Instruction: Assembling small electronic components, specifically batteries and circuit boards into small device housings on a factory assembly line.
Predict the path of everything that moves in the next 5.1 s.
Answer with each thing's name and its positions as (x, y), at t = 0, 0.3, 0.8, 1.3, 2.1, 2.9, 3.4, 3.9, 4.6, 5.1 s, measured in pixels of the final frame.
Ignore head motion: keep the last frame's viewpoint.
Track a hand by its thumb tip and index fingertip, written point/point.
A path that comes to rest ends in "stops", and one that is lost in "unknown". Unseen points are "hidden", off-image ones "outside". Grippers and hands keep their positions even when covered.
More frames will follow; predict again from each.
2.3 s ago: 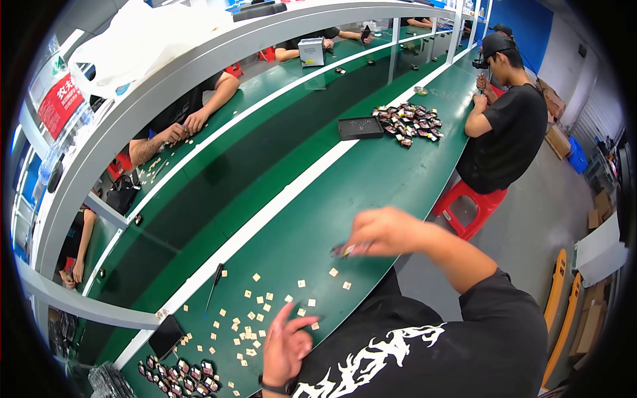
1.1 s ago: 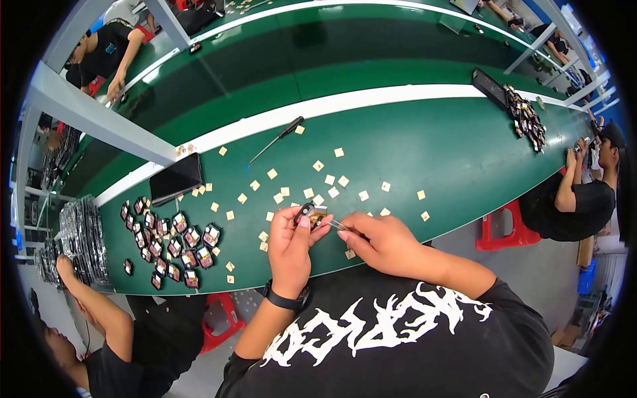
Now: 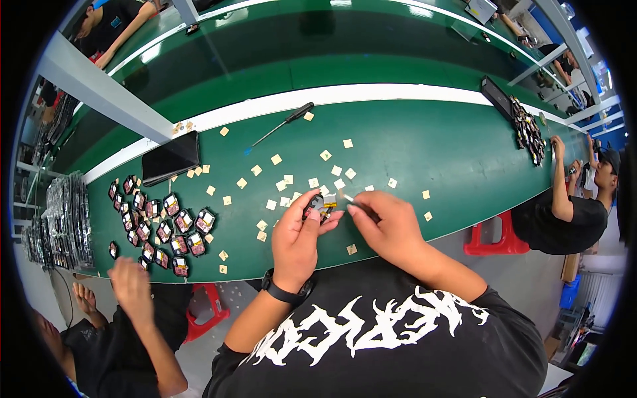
metal tweezers: (357, 204) (346, 208) (349, 212) (349, 207) (346, 197) (336, 231) (336, 235) (335, 236) (342, 236) (364, 221)
black housing with red circuit board: (320, 207) (321, 212) (320, 212) (321, 213) (317, 216) (321, 218) (316, 217) (310, 218) (306, 219) (296, 214)
small square adhesive backing paper: hidden (330, 199) (331, 204) (331, 199) (325, 216) hidden hidden hidden hidden hidden
left hand: (316, 210)/(320, 190) (323, 215)/(321, 196) (322, 216)/(322, 203) (323, 219)/(323, 201) (320, 223)/(320, 203) (319, 224)/(324, 198) (316, 225)/(320, 198) (306, 223)/(312, 195) (301, 221)/(306, 195) (298, 216)/(290, 196)
right hand: (353, 210)/(355, 201) (336, 214)/(337, 207) (335, 215)/(335, 213) (333, 215)/(333, 216) (324, 215)/(331, 210) (348, 221)/(339, 218) (342, 232)/(330, 221) (339, 239)/(321, 215) (343, 241)/(324, 218) (345, 225)/(364, 226)

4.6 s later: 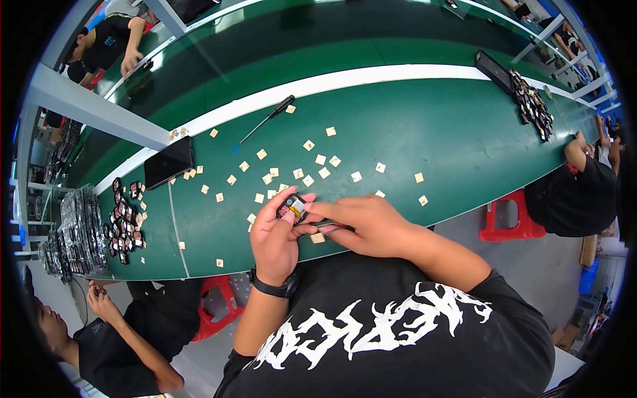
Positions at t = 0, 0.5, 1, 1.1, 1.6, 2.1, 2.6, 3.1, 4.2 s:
metal tweezers: (329, 225) (351, 208) (316, 208) (316, 207) (318, 199) (318, 200) (321, 199) (321, 196) (351, 178)
left hand: (288, 212)/(292, 186) (285, 207)/(276, 188) (292, 209)/(282, 185) (293, 209)/(285, 186) (297, 210)/(291, 185) (296, 207)/(292, 182) (294, 206)/(295, 186) stops
right hand: (331, 230)/(309, 207) (331, 213)/(353, 214) (314, 218)/(320, 211) (314, 217)/(320, 211) (311, 211)/(309, 198) (310, 206)/(306, 194) (312, 208)/(308, 196) (309, 208)/(307, 202) (339, 192)/(341, 191)

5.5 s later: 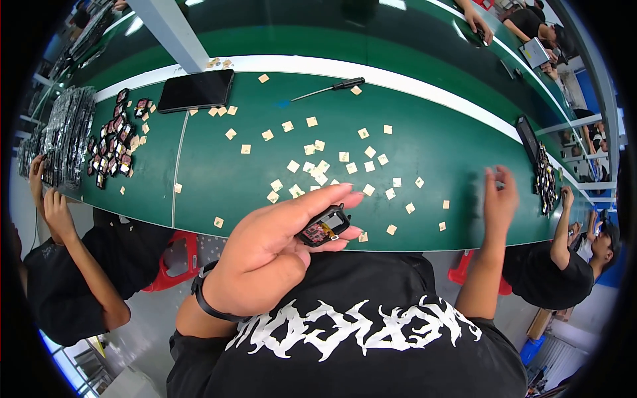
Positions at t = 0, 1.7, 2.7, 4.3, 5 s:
metal tweezers: hidden hidden (391, 219) (368, 195) (383, 203)
black housing with red circuit board: (323, 227) (143, 178) stops
black housing with red circuit board: hidden hidden (374, 189) (353, 183) (347, 185)
small square adhesive backing paper: hidden hidden (372, 196) (354, 188) (366, 191)
left hand: (298, 258)/(344, 183) (225, 228)/(393, 184) (363, 196)/(366, 173) (351, 191)/(350, 173) (342, 183)/(344, 176)
right hand: (490, 174)/(496, 169) (539, 191)/(543, 186) (387, 226)/(396, 216) (372, 208)/(381, 210) (379, 206)/(385, 198)

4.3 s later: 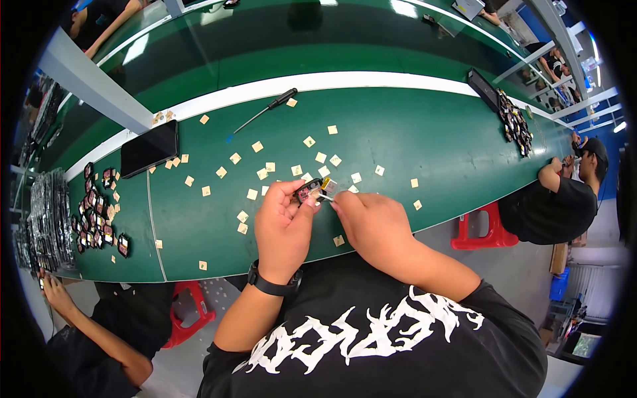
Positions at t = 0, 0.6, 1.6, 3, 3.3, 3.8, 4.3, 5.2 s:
metal tweezers: (328, 198) (345, 201) (345, 202) (348, 192) (418, 157) hidden hidden (369, 227)
black housing with red circuit board: (311, 191) (305, 195) (308, 202) (310, 200) (296, 205) (307, 197) (311, 197) (277, 214)
black housing with red circuit board: hidden hidden hidden hidden hidden hidden (503, 147) (355, 188)
small square adhesive backing paper: (314, 196) (324, 195) (326, 196) (322, 200) (407, 143) hidden hidden hidden
left hand: (311, 199)/(305, 183) (299, 195)/(300, 187) (309, 207)/(301, 199) (312, 209)/(308, 194) (297, 206)/(293, 194) (304, 215)/(305, 178) (308, 215)/(308, 179) (272, 223)/(273, 193)
right hand: (336, 209)/(346, 208) (342, 205)/(345, 196) (323, 209)/(321, 203) (322, 200)/(322, 197) (409, 159)/(411, 154) (511, 143)/(515, 143) (509, 154)/(512, 152) (384, 206)/(384, 204)

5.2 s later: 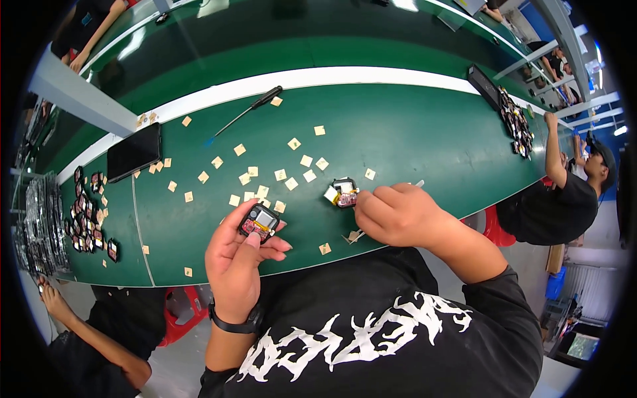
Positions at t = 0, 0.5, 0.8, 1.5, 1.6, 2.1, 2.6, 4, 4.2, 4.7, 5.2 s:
metal tweezers: (358, 235) (348, 267) (317, 263) (313, 260) (311, 259) (307, 276) (305, 285) (308, 286) (290, 292) (285, 289) (286, 297)
black housing with red circuit board: (259, 223) (272, 245) (277, 251) (282, 253) (284, 255) (288, 263) (288, 270) (273, 268) (273, 272) (272, 275) (270, 281)
left hand: (254, 234)/(255, 200) (264, 259)/(268, 222) (265, 268)/(273, 228) (270, 268)/(280, 231) (272, 267)/(281, 232) (273, 271)/(286, 238) (272, 274)/(288, 243) (261, 283)/(272, 242) (262, 291)/(271, 246) (257, 291)/(266, 248) (257, 298)/(267, 251)
right hand: (375, 213)/(374, 211) (342, 263)/(368, 248) (329, 259)/(340, 246) (344, 248)/(337, 243) (341, 244)/(336, 242) (334, 262)/(332, 260) (335, 270)/(321, 269) (333, 274)/(326, 264) (321, 277)/(311, 273) (319, 279)/(310, 273) (319, 286)/(305, 280)

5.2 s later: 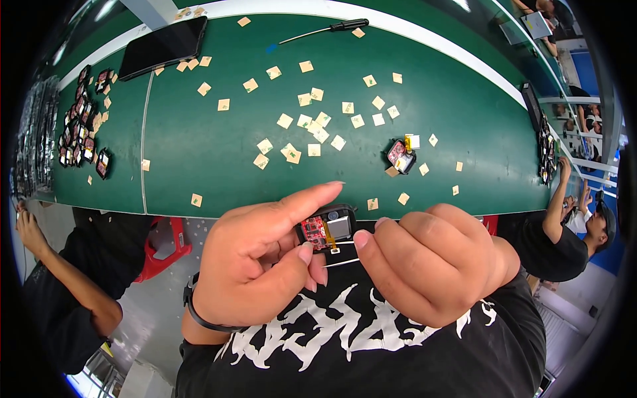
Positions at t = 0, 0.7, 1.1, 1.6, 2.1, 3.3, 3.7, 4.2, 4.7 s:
metal tweezers: (343, 253) (346, 264) (354, 274) (363, 267) (370, 268) (383, 222) (423, 169) (415, 157) (445, 197)
black housing with red circuit board: (326, 228) (329, 241) (336, 253) (343, 249) (360, 247) (267, 206) (125, 159) (123, 144) (123, 144)
left hand: (300, 248)/(333, 189) (303, 261)/(336, 202) (311, 267)/(343, 209) (327, 259)/(345, 212) (322, 267)/(356, 208) (259, 222)/(270, 183) (130, 166)/(124, 150) (163, 141)/(152, 128) (394, 168)/(403, 144)
right hand: (384, 245)/(379, 234) (382, 256)/(373, 248) (390, 265)/(383, 256) (401, 263)/(398, 255) (408, 263)/(405, 251) (392, 214)/(385, 186) (410, 189)/(427, 137) (400, 179)/(411, 124) (437, 193)/(439, 191)

